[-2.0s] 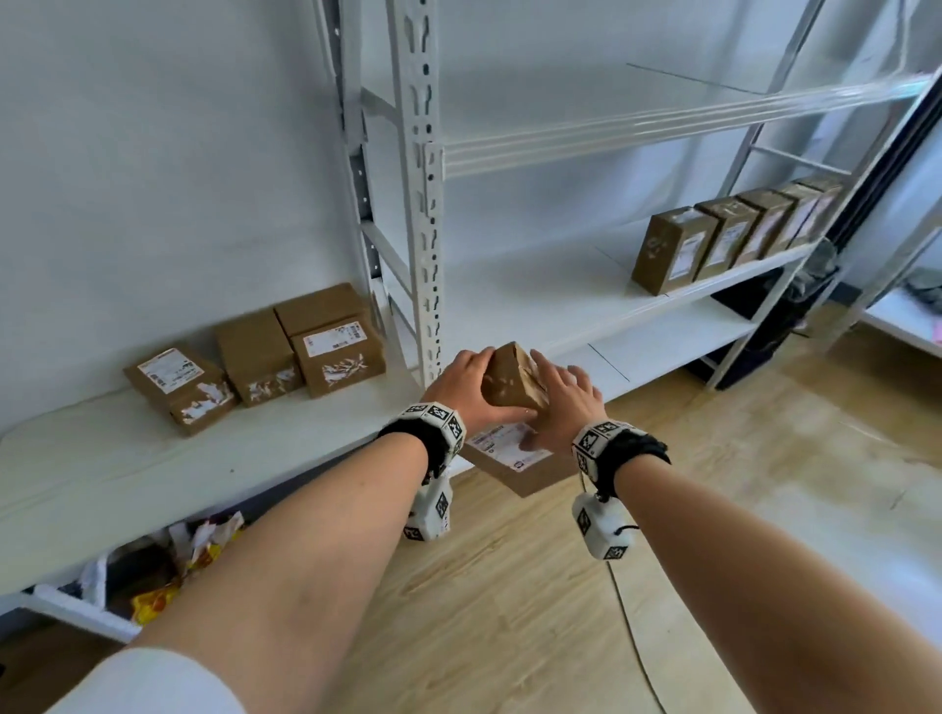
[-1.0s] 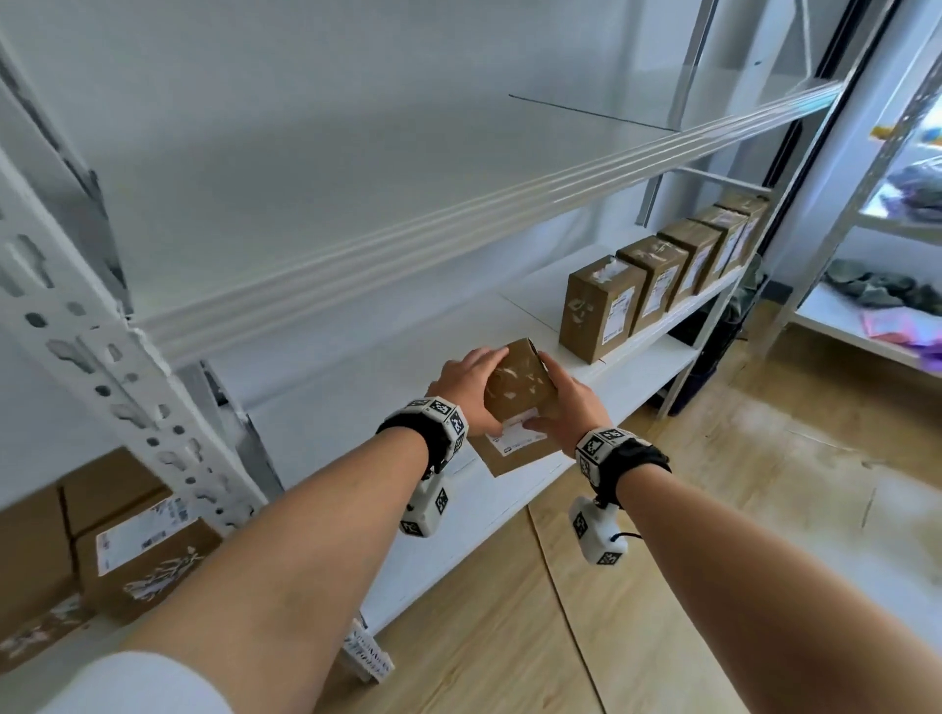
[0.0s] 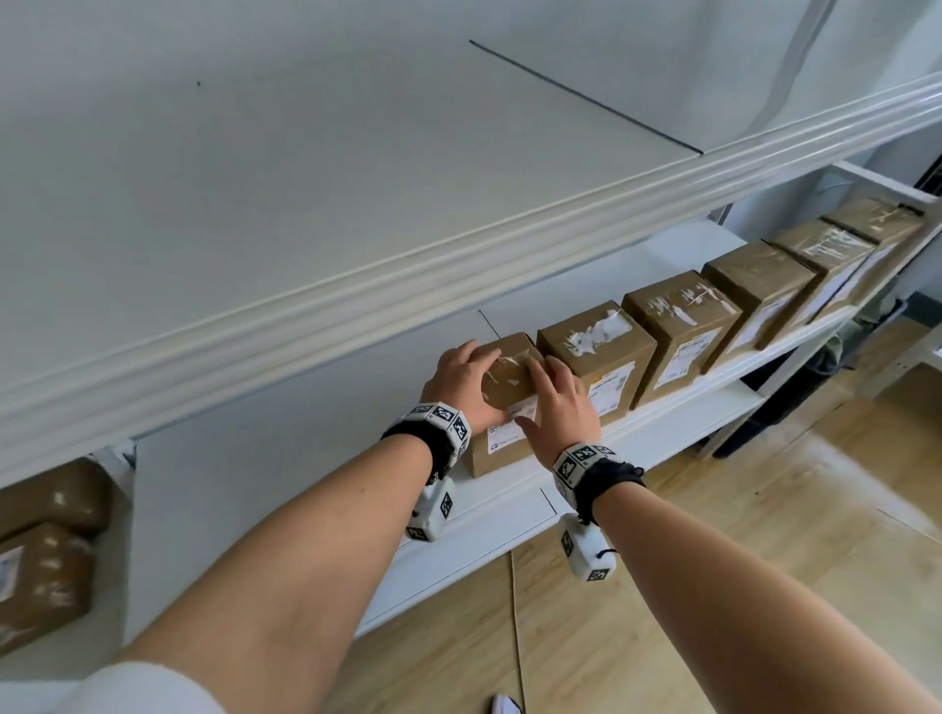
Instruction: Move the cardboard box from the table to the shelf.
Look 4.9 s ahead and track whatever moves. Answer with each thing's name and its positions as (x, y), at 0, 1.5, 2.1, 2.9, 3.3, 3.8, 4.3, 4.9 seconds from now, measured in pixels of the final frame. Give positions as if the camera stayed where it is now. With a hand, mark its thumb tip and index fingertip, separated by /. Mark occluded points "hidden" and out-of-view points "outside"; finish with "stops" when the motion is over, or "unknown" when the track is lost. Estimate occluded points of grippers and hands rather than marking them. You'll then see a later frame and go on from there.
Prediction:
small labeled cardboard box: (41, 586) (41, 586) (41, 586) (41, 586) (41, 586) (39, 582) (4, 584) outside
left hand: (511, 415)/(494, 347) outside/(96, 625) outside outside outside outside outside outside
right hand: (518, 423)/(532, 361) outside/(154, 617) outside outside outside outside/(12, 554) outside outside

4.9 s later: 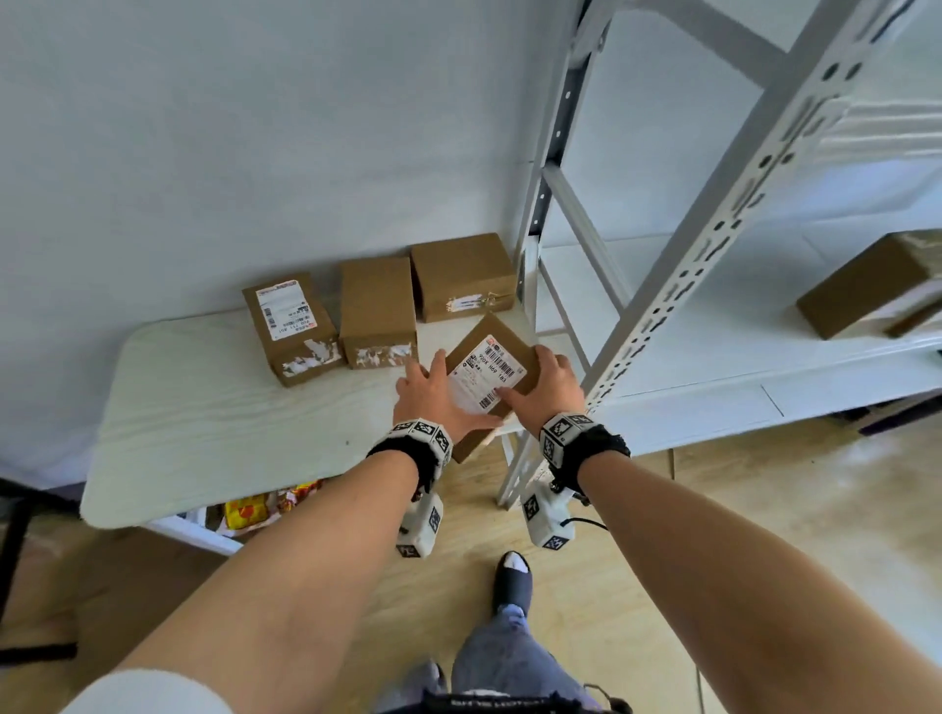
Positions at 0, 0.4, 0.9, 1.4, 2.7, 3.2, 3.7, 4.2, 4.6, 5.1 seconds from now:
small labeled cardboard box: (483, 380) (539, 431) (655, 448) (745, 367) (798, 285) (799, 293) stops
left hand: (504, 420)/(439, 356) (566, 451)/(508, 423) (709, 472)/(646, 451) (768, 362)/(733, 343) (850, 297)/(818, 264) (821, 317)/(806, 268) (706, 413)/(682, 346) (580, 492)/(535, 411) (513, 455)/(458, 378) (428, 362)/(362, 305)
right hand: (500, 390)/(534, 350) (564, 441)/(587, 402) (706, 460)/(717, 414) (816, 381)/(830, 343) (855, 309)/(858, 277) (842, 322)/(850, 270) (732, 395)/(740, 318) (604, 494)/(596, 404) (528, 438)/(516, 353) (446, 344)/(446, 274)

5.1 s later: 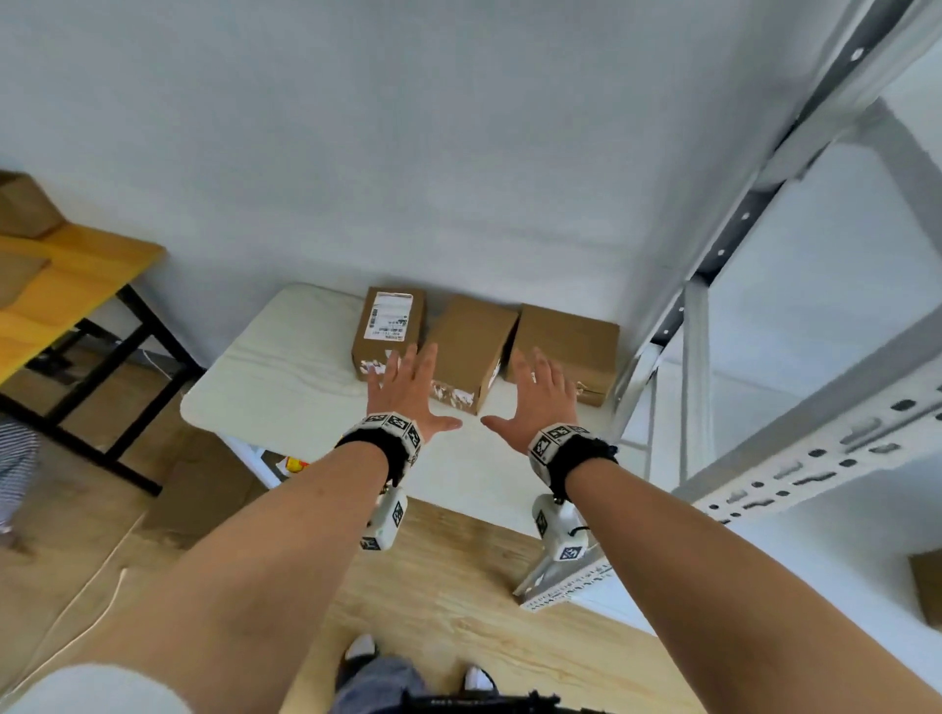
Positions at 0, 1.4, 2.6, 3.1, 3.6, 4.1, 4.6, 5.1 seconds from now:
small cardboard box with torn label: (389, 331) (381, 302) (383, 559) outside outside outside outside outside
large cardboard box with torn tape: (468, 350) (469, 341) (517, 552) (584, 693) outside (922, 677) (877, 578) (856, 539)
left hand: (461, 422)/(430, 343) (424, 335)/(403, 294) (459, 556)/(423, 465) (511, 690)/(494, 561) outside/(650, 628) (873, 711)/(825, 575) (812, 564)/(782, 468) (804, 538)/(757, 457)
right hand: (484, 414)/(520, 348) (421, 347)/(475, 326) (450, 577)/(512, 519) (510, 713)/(590, 658) outside (873, 696)/(923, 645) (839, 580)/(886, 554) (817, 561)/(866, 523)

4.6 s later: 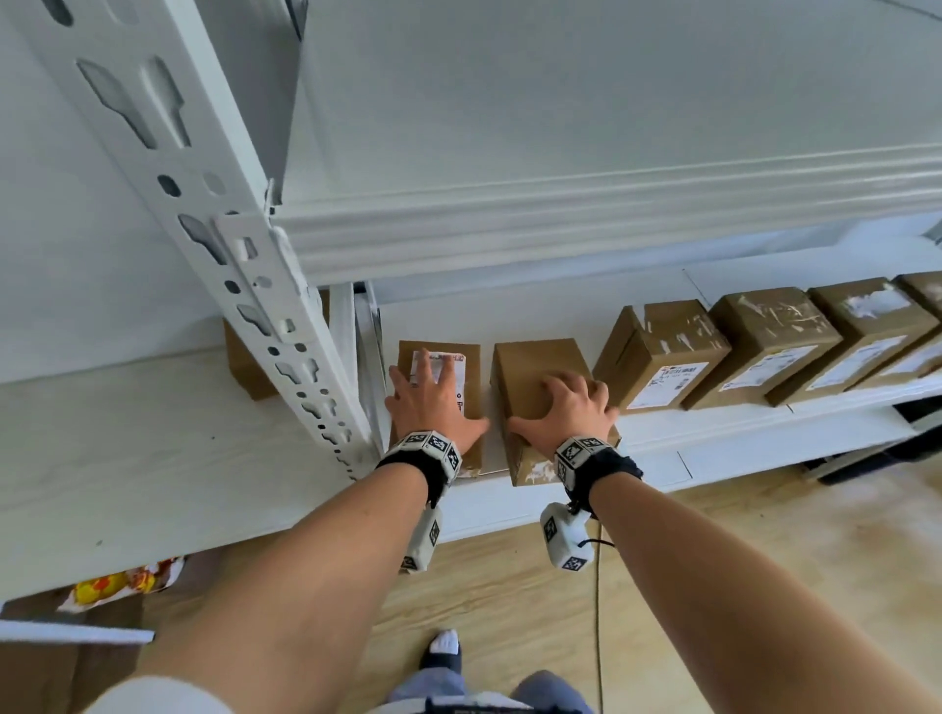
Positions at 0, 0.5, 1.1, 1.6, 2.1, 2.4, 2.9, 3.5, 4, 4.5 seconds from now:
small cardboard box with torn label: (439, 400) (471, 364) (512, 391) (512, 391) (512, 391) (512, 391) (512, 391) (457, 392) (461, 373) (504, 411)
large cardboard box with torn tape: (548, 403) (538, 376) (547, 384) (563, 335) (560, 351) (595, 359) (607, 360) (600, 344) stops
left hand: (490, 420)/(449, 356) (493, 401)/(443, 354) (520, 448)/(509, 385) (527, 323)/(495, 285) (536, 337)/(518, 304) (577, 342)/(556, 310) (514, 336)/(484, 306) (448, 401)/(412, 369) (422, 363)/(402, 357) (456, 398)/(430, 396)
right hand: (509, 421)/(543, 383) (501, 415)/(532, 366) (545, 422)/(583, 379) (575, 322)/(595, 289) (577, 335)/(571, 314) (606, 339)/(605, 337) (554, 331)/(558, 307) (452, 406)/(457, 367) (449, 350)/(454, 317) (468, 362)/(436, 324)

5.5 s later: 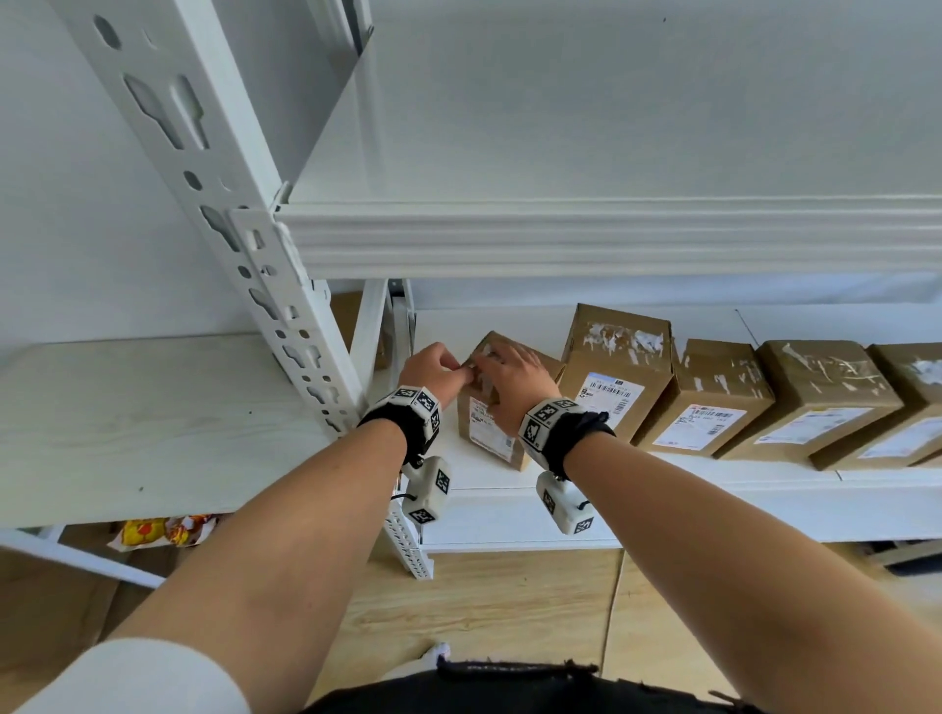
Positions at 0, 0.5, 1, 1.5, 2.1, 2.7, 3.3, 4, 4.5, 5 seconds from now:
small cardboard box with torn label: (503, 400) (501, 380) (524, 373) (537, 370) stops
large cardboard box with torn tape: (614, 371) (614, 371) (623, 368) (634, 367) stops
wide cardboard box with side sticker: (350, 327) (350, 327) (350, 327) (350, 327) (350, 327) (350, 327) (350, 327) (317, 340) (251, 412) (222, 535)
left hand: (467, 368)/(456, 370) (464, 357)/(454, 341) (484, 346)/(484, 325) (510, 354)/(476, 341) (403, 535)/(398, 468) (218, 517)/(212, 459) (288, 365)/(266, 332) (282, 374)/(256, 330) (184, 475)/(150, 376) (122, 631)/(79, 512)
right hand: (491, 400)/(473, 355) (504, 392)/(469, 345) (574, 358)/(586, 317) (566, 366)/(579, 324) (410, 514)/(434, 451) (223, 517)/(255, 459) (301, 355)/(345, 327) (305, 343)/(349, 329) (222, 411)/(278, 381) (167, 567)/(250, 511)

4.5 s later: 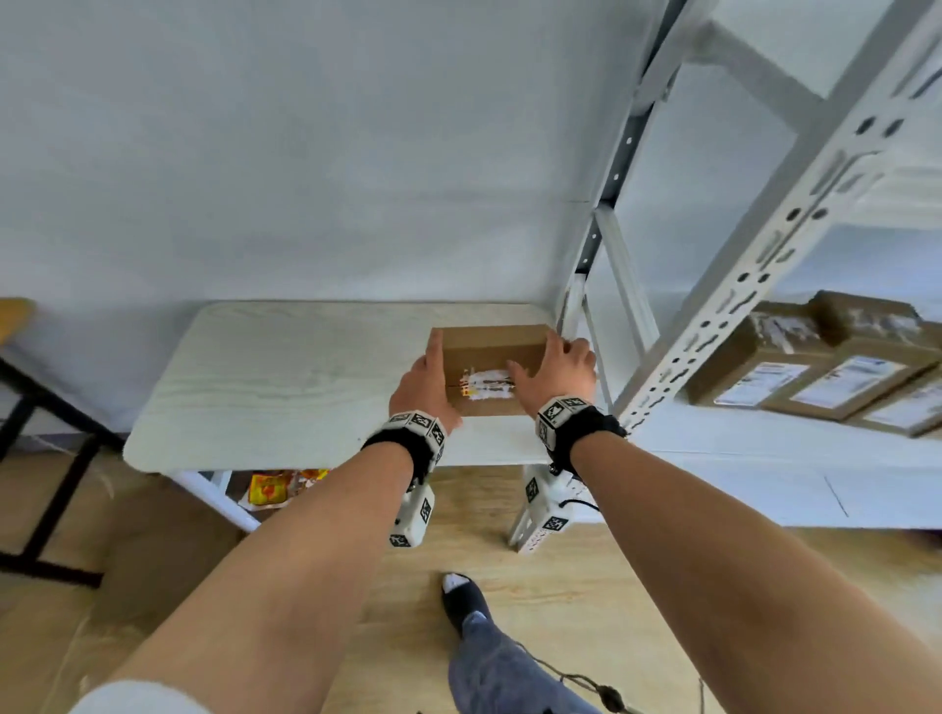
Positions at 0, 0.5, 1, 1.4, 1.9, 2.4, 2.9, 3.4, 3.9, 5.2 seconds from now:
small cardboard box with torn label: (755, 358) (755, 358) (755, 358) (755, 358) (755, 358) (755, 358) (755, 358) (751, 354) (747, 359) (763, 396)
wide cardboard box with side sticker: (493, 369) (534, 473) (749, 535) (841, 510) (772, 396) (728, 387) (696, 357) (678, 364) (684, 366) (683, 390)
left hand: (459, 421)/(435, 326) (493, 548)/(470, 437) (784, 606)/(692, 511) (901, 572)/(787, 521) (793, 385)/(692, 395) (776, 312)/(704, 348) (711, 337)/(668, 321) (718, 332)/(676, 311) (774, 375)/(709, 294) (731, 418)/(715, 329)
right hand: (513, 361)/(554, 338) (570, 488)/(614, 445) (853, 508)/(859, 464) outside (898, 358)/(883, 340) (791, 352)/(781, 344) (785, 383)/(751, 333) (752, 371)/(747, 306) (765, 369)/(744, 303) (784, 419)/(763, 342)

